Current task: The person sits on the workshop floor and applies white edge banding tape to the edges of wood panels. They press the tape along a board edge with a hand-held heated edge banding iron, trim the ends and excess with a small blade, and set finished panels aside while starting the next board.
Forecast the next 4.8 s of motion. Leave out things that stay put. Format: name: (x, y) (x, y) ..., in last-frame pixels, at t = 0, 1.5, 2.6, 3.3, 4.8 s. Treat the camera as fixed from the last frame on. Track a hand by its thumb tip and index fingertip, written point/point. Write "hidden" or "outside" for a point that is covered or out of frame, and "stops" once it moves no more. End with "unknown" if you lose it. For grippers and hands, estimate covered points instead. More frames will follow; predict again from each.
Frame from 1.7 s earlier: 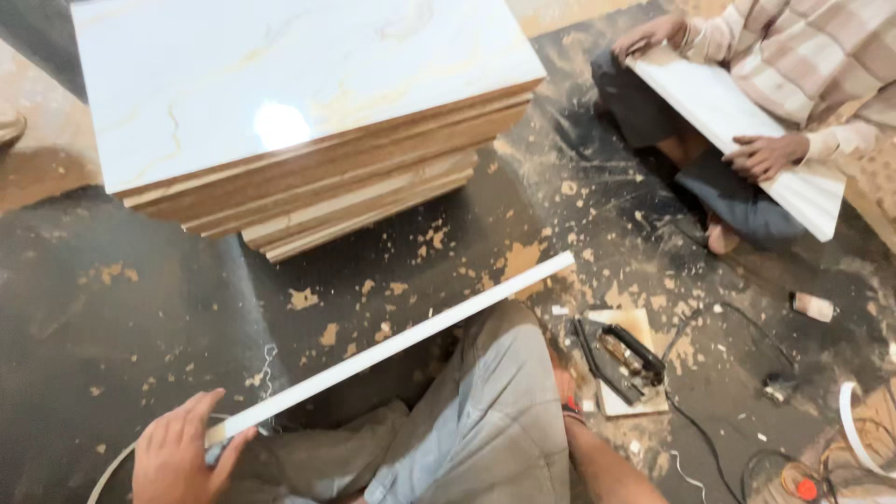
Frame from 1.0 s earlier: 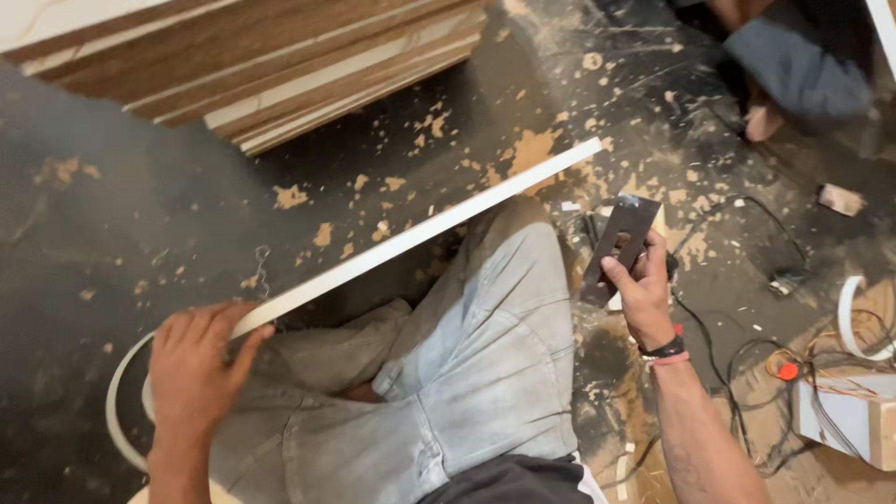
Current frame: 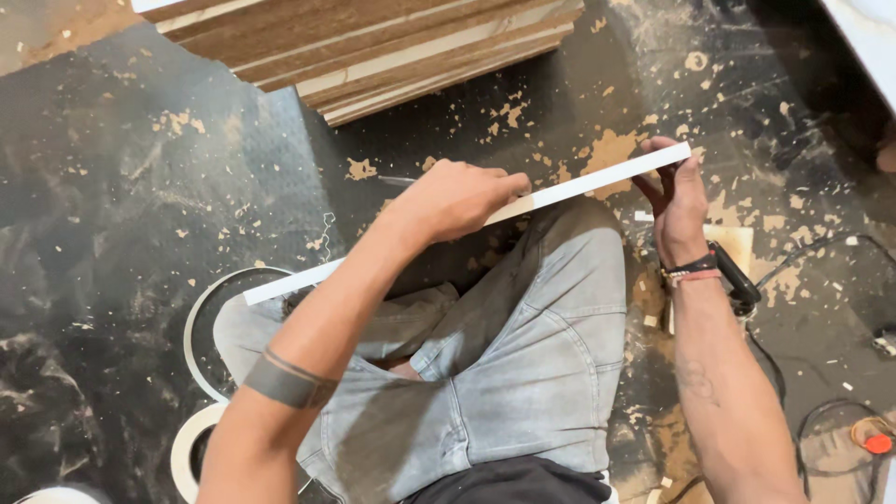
white marble-pattern wood panel: (490, 217) (465, 225) (402, 247) (379, 260) (422, 245)
flat dark trimming blade: (403, 183) (398, 181) hidden (441, 162) (759, 324)
left hand: (499, 198)/(521, 189) (415, 183)/(409, 174) (291, 299)/(270, 279) (293, 291)/(269, 272) (254, 314)/(253, 297)
right hand: (698, 157)/(659, 144) (582, 202)/(575, 177) (608, 173)/(558, 174) (386, 241)/(355, 242) (612, 321)/(616, 316)

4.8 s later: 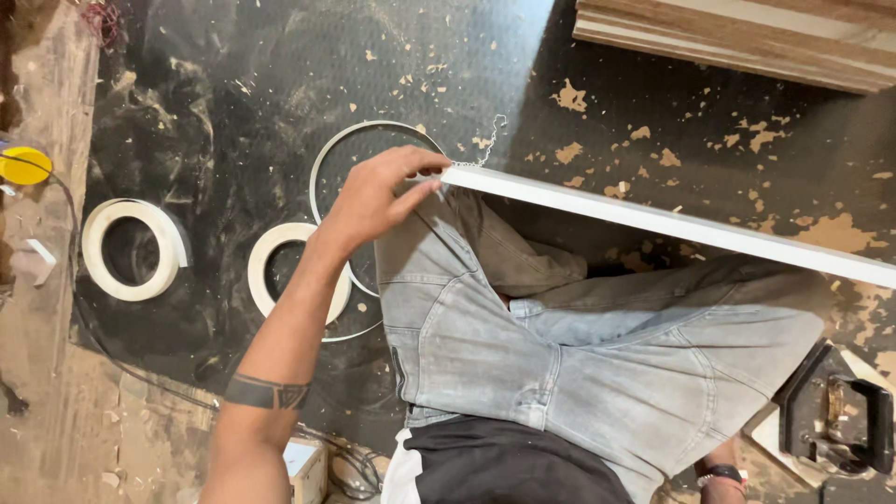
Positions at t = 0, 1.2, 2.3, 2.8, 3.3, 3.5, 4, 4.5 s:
white marble-pattern wood panel: (672, 227) outside outside stops
white marble-pattern wood panel: hidden outside outside outside outside (582, 120) (535, 154) (646, 190)
coiled white edge banding tape with loose end: (297, 274) (297, 274) (297, 274) (297, 274) (299, 272) (297, 273) (283, 273) (271, 277)
left hand: (434, 182)/(441, 165) (802, 325)/(810, 322) (547, 257)/(547, 240) (393, 152)/(389, 142) (309, 185)/(344, 199) (299, 199)/(344, 194) (262, 147)/(269, 153) (384, 143)/(401, 125)
right hand: (696, 389)/(700, 386) (849, 310)/outside outside unknown

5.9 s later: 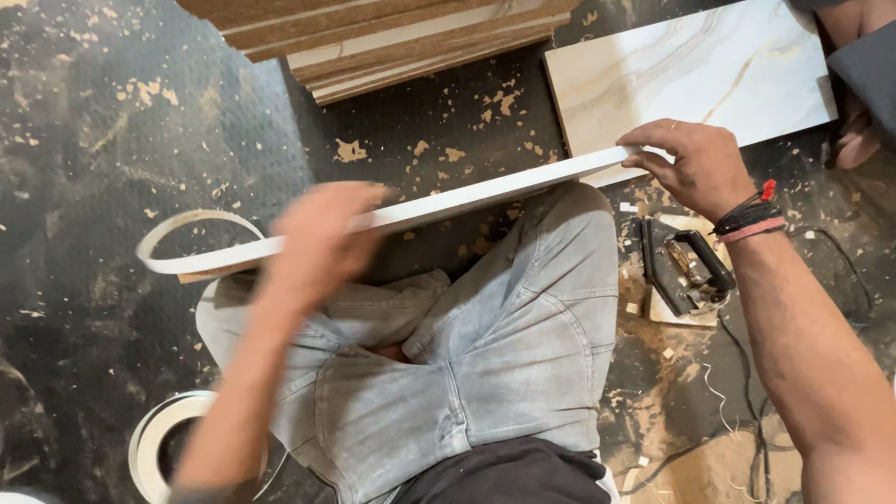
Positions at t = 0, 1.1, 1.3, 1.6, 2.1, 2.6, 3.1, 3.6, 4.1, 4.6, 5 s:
white marble-pattern wood panel: (420, 217) (412, 222) (411, 221) (405, 222) (370, 232) (398, 217) (381, 221) (396, 222) (346, 231) (354, 234) (298, 249)
metal iron with black handle: (686, 266) (686, 265) (723, 220) (687, 153) (585, 157) (538, 164) (607, 147) (267, 243) (417, 188) (648, 132) (323, 226)
coiled white edge banding tape with loose end: (189, 448) (202, 442) (202, 448) (194, 457) (178, 462) (170, 462) (165, 459) (129, 480) (142, 472) (166, 462) (137, 476)
left hand: (376, 221)/(379, 198) (574, 177)/(577, 167) (577, 175)/(578, 167) (576, 172)/(579, 166) (480, 196)/(472, 191) (417, 212)/(408, 199) (422, 212)/(409, 200) (251, 246)/(242, 237) (230, 258)/(219, 245) (228, 263)/(216, 251) (232, 259)/(222, 245)
right hand: (626, 161)/(624, 141) (699, 224)/(704, 224) (770, 183)/(764, 196) (722, 100)/(723, 102) (588, 99)/(603, 91) (548, 114)/(557, 91) (621, 92)/(635, 87) (264, 175)/(295, 158) (447, 142)/(461, 118) (674, 70)/(687, 75) (352, 164)/(363, 154)

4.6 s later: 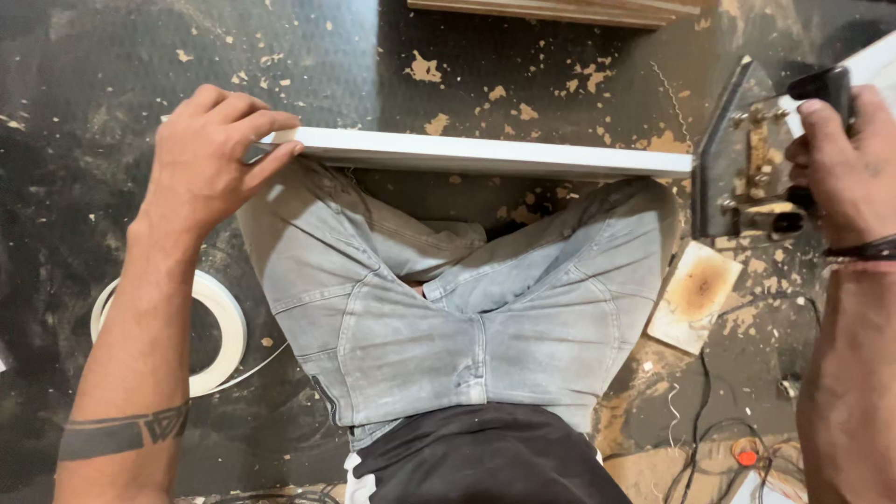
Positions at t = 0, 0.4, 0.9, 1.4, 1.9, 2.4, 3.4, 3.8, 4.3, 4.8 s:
white marble-pattern wood panel: (476, 157) (407, 153) (505, 170) (505, 170) (505, 170) (530, 172) (537, 163) (513, 160) (497, 160) (502, 155)
metal iron with black handle: (763, 157) (459, 137) (271, 130) (259, 126) (261, 134) (371, 138) (687, 290) (701, 295) stops
coiled white edge banding tape with loose end: (175, 332) (144, 335) (125, 335) (113, 346) (160, 324) (168, 329) stops
left hand: (295, 142)/(287, 125) (300, 140)/(294, 121) (272, 105)/(269, 101) (257, 96)/(259, 99) (194, 167)/(180, 152) (272, 124)/(271, 93) (419, 172)/(417, 134) (547, 171)/(542, 152) (546, 171)/(534, 154) (552, 168)/(532, 139)
right hand: (805, 105)/(810, 115) (483, 82)/(493, 75) (284, 44)/(310, 29) (284, 38)/(311, 21) (279, 44)/(306, 26) (385, 70)/(417, 51) (690, 280)/(697, 261) (685, 184)/(703, 155) (707, 168)/(699, 155) (580, 104)/(569, 104)

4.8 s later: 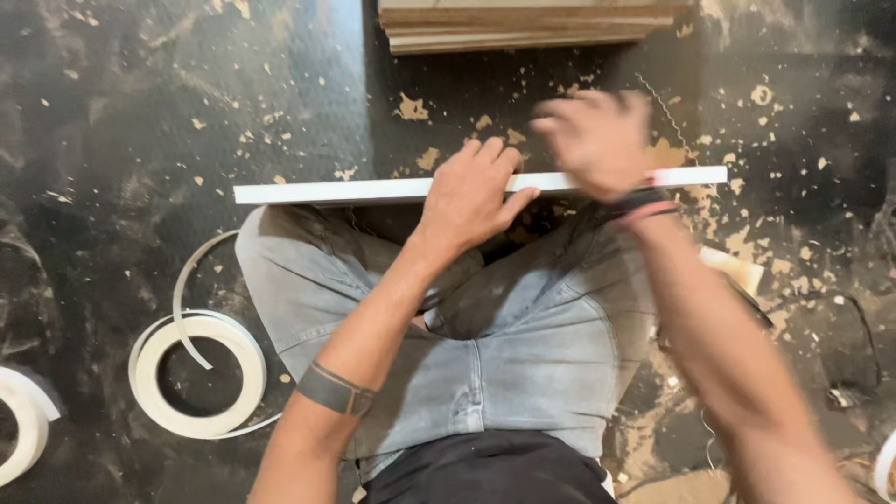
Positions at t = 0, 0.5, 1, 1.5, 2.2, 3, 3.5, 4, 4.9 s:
white marble-pattern wood panel: (483, 185) (465, 180) (493, 176) (502, 188) (457, 181) (471, 189) stops
left hand: (533, 192)/(511, 166) (597, 204)/(610, 153) (339, 195)/(299, 126) (273, 119)/(278, 119) (625, 177)/(613, 98) (332, 207)/(303, 160) (332, 204)/(305, 163) (333, 206)/(304, 165) (536, 222)/(554, 163)
right hand: (558, 127)/(550, 127) (670, 121)/(653, 133) (649, 122)/(639, 134) (279, 227)/(281, 131) (662, 146)/(654, 132) (482, 187)/(475, 130) (743, 146)/(716, 138) (714, 167)/(725, 171) (575, 339)/(579, 328)

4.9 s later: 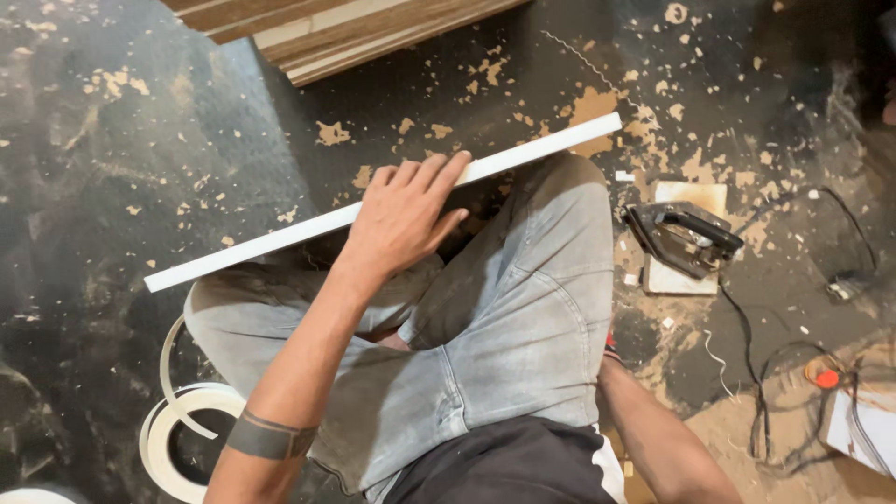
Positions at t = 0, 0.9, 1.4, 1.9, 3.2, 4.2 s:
white marble-pattern wood panel: (385, 204) (416, 186) (407, 195) (422, 193) (369, 205) (338, 211)
flat dark trimming blade: hidden (423, 145) (394, 153) (306, 156) (495, 85) hidden
left hand: (463, 211)/(459, 150) (413, 159)/(429, 127) (401, 175)/(418, 137) (413, 182)/(427, 169) (375, 91)/(354, 67) (198, 255)/(175, 240)
right hand: (561, 305)/(563, 292) (633, 114)/(631, 99) (569, 151)/(591, 112) (567, 154)/(589, 118) (493, 92)/(475, 41) (341, 195)/(332, 187)

